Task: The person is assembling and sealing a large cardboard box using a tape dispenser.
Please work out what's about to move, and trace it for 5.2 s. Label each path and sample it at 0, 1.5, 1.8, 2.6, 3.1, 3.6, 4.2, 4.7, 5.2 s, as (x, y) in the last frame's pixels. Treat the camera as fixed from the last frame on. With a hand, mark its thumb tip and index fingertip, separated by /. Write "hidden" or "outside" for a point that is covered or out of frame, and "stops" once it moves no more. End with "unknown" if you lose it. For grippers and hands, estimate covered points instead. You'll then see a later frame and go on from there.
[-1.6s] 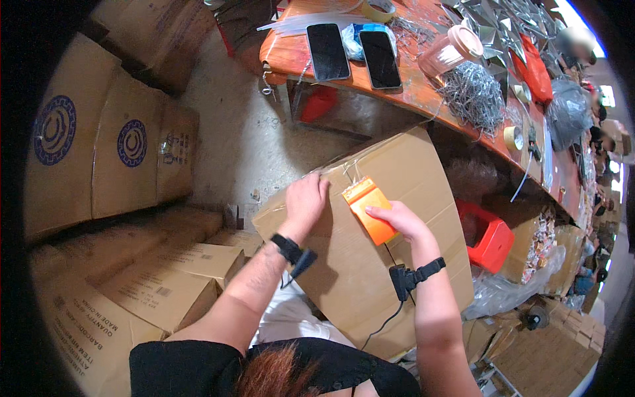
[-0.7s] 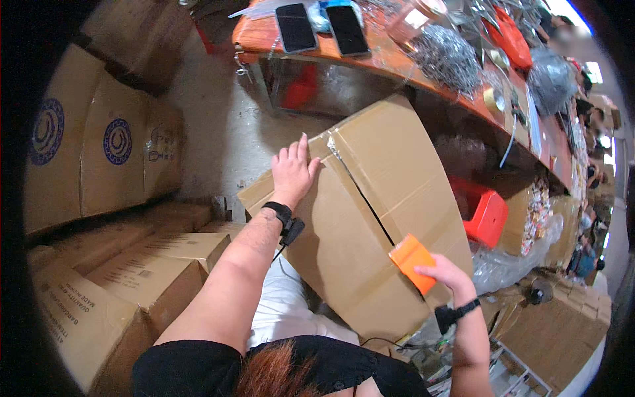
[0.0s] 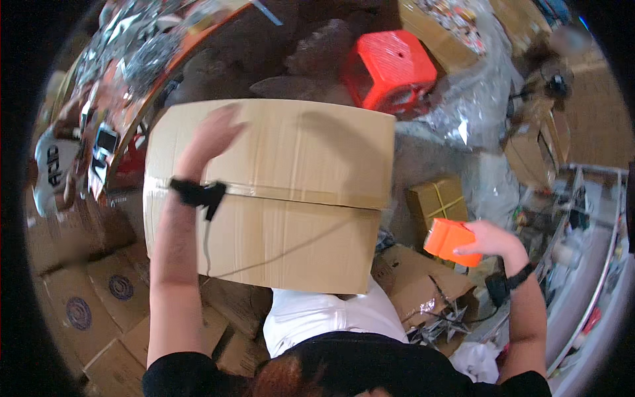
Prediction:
large cardboard box: (270, 196) (239, 215) (242, 206) (256, 194) stops
orange tape dispenser: (452, 242) (372, 229) (368, 229) (295, 255) (199, 210) (202, 202) (221, 210) (463, 239) (433, 219)
left hand: (242, 125)/(235, 106) (378, 162)/(369, 120) (391, 155)/(373, 118) (252, 219)/(264, 226) (122, 187)/(125, 191) (157, 187)/(157, 187) (154, 183)/(153, 187) (145, 189)/(140, 179) (204, 189)/(188, 180)
right hand: (456, 250)/(460, 238) (366, 230)/(370, 227) (364, 234)/(369, 235) (302, 281)/(309, 242) (193, 213)/(204, 211) (196, 206)/(208, 204) (214, 215)/(228, 212) (460, 245)/(471, 242) (430, 223)/(439, 219)

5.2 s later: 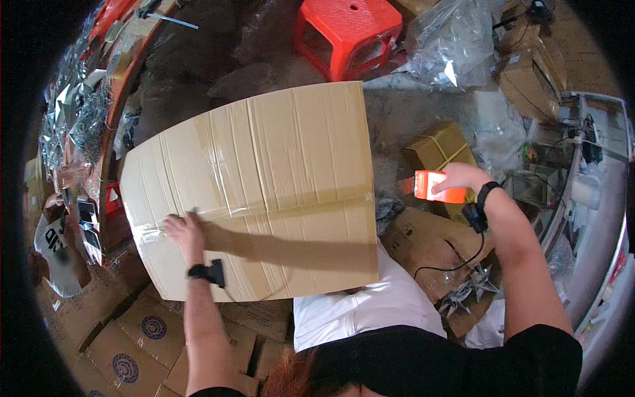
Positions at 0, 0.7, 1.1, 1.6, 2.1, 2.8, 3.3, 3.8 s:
large cardboard box: (253, 198) (253, 198) (241, 199) (253, 193) (240, 160) (282, 174) stops
orange tape dispenser: (439, 187) (377, 196) (425, 194) (396, 263) (436, 164) (363, 334) (277, 347) (241, 342)
left hand: (193, 218)/(174, 214) (350, 250)/(346, 211) (259, 274)/(241, 248) (181, 275)/(160, 278) (209, 277)/(197, 284) (309, 295)/(314, 292) (238, 363)/(247, 353) (184, 314)/(212, 334)
right hand: (435, 193)/(445, 185) (370, 203)/(380, 198) (421, 205)/(424, 189) (394, 257)/(387, 257) (450, 164)/(429, 150) (377, 356)/(369, 322) (292, 369)/(284, 340) (256, 366)/(249, 334)

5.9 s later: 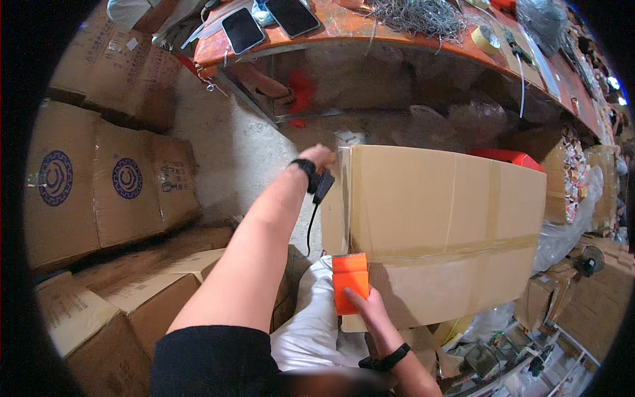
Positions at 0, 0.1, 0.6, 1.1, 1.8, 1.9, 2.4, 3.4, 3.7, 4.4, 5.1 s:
large cardboard box: (442, 238) (442, 238) (436, 231) (432, 219) (420, 231) (420, 231) (420, 231) (425, 239) (422, 242) (421, 225) (407, 233)
orange tape dispenser: (350, 283) (351, 281) (331, 276) (350, 362) (343, 352) (344, 352) (345, 340) (346, 340) (348, 322) (342, 313) (339, 294)
left hand: (341, 160)/(339, 162) (327, 150)/(327, 154) (378, 191)/(376, 144) (359, 176)/(366, 130) (298, 231)/(303, 235) (312, 261)/(317, 267) (329, 282)/(343, 293) (348, 303)/(340, 305) (349, 305)/(341, 307) (368, 182)/(356, 151) (369, 173)/(344, 147)
right hand: (346, 290)/(345, 283) (346, 288)/(344, 281) (330, 283)/(326, 278) (351, 370)/(347, 360) (343, 359)/(344, 353) (343, 359)/(344, 352) (345, 347)/(344, 341) (346, 344)/(344, 339) (350, 318)/(346, 318) (342, 307)/(341, 306) (333, 291)/(339, 289)

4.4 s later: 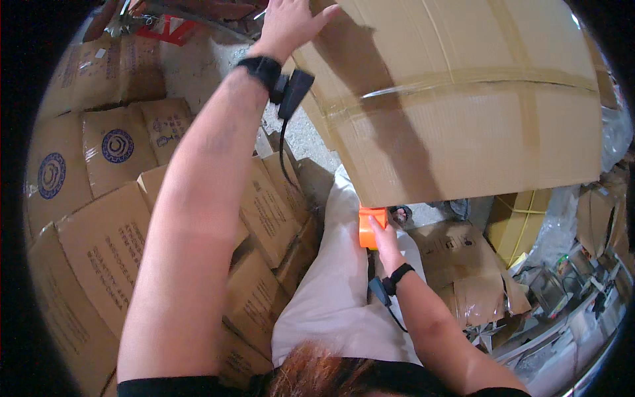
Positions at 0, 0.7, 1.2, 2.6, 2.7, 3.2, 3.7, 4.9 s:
large cardboard box: (451, 94) (439, 113) (453, 103) (468, 86) (465, 89) (475, 91) (451, 82) (480, 82)
orange tape dispenser: (372, 226) (369, 205) (405, 224) (464, 325) (457, 323) (475, 313) (532, 319) (505, 338)
left hand: (332, 11)/outside (342, 16)/outside (358, 11)/outside (294, 13)/(297, 21) (303, 19)/(309, 27) (328, 93)/(342, 95) (354, 174)/(378, 186) (325, 114)/(356, 121)
right hand: (370, 217)/(371, 218) (360, 201)/(370, 199) (410, 232)/(413, 222) (517, 295)/(517, 281) (513, 293)/(512, 279) (508, 314)/(506, 302) (535, 338)/(532, 329) (500, 346)/(499, 336)

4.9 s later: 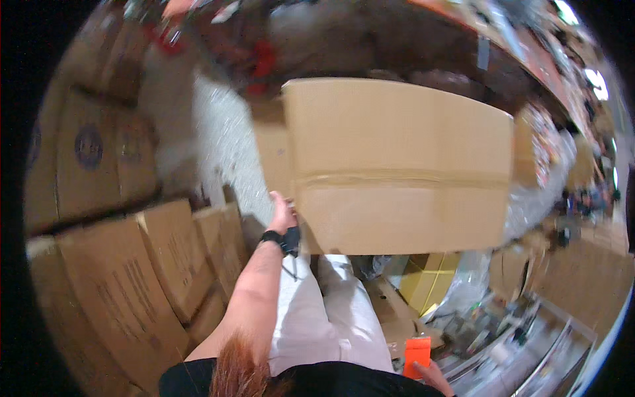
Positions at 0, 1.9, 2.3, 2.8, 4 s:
large cardboard box: (397, 169) (357, 133) (357, 133) (357, 133) (356, 140)
orange tape dispenser: (418, 357) (481, 341) (504, 325) (490, 249) hidden
left hand: (269, 190)/(290, 196) (505, 316)/(505, 302) (522, 321)/(519, 314) (521, 119)/(514, 117) (447, 49)/(445, 39)
right hand: (415, 363)/(413, 357) (476, 353)/(480, 344) (496, 345)/(502, 331) (494, 262)/(484, 251) unknown

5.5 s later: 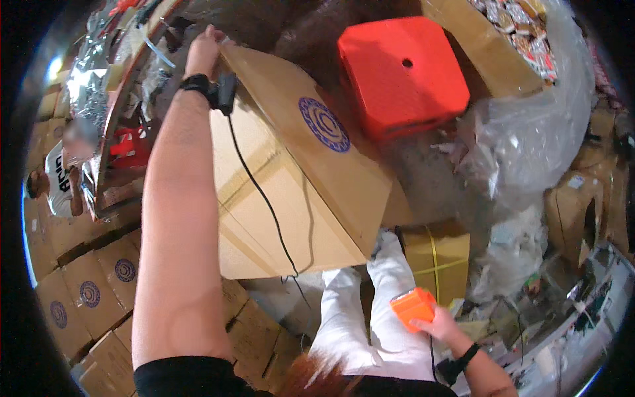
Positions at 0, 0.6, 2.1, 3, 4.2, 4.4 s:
large cardboard box: (288, 169) (291, 169) (304, 171) (278, 173) (300, 165) (300, 163)
orange tape dispenser: (414, 309) (420, 339) (442, 353) (455, 358) (405, 312) (403, 309)
left hand: (215, 29)/(220, 35) (213, 19)/(226, 27) (200, 10)/(212, 19) (236, 52)/(225, 36) (219, 57)/(229, 32) (216, 52)/(226, 29)
right hand: (411, 325)/(416, 311) (420, 356)/(422, 340) (431, 379)/(433, 358) (447, 385)/(450, 356) (402, 323)/(406, 310) (399, 320)/(403, 308)

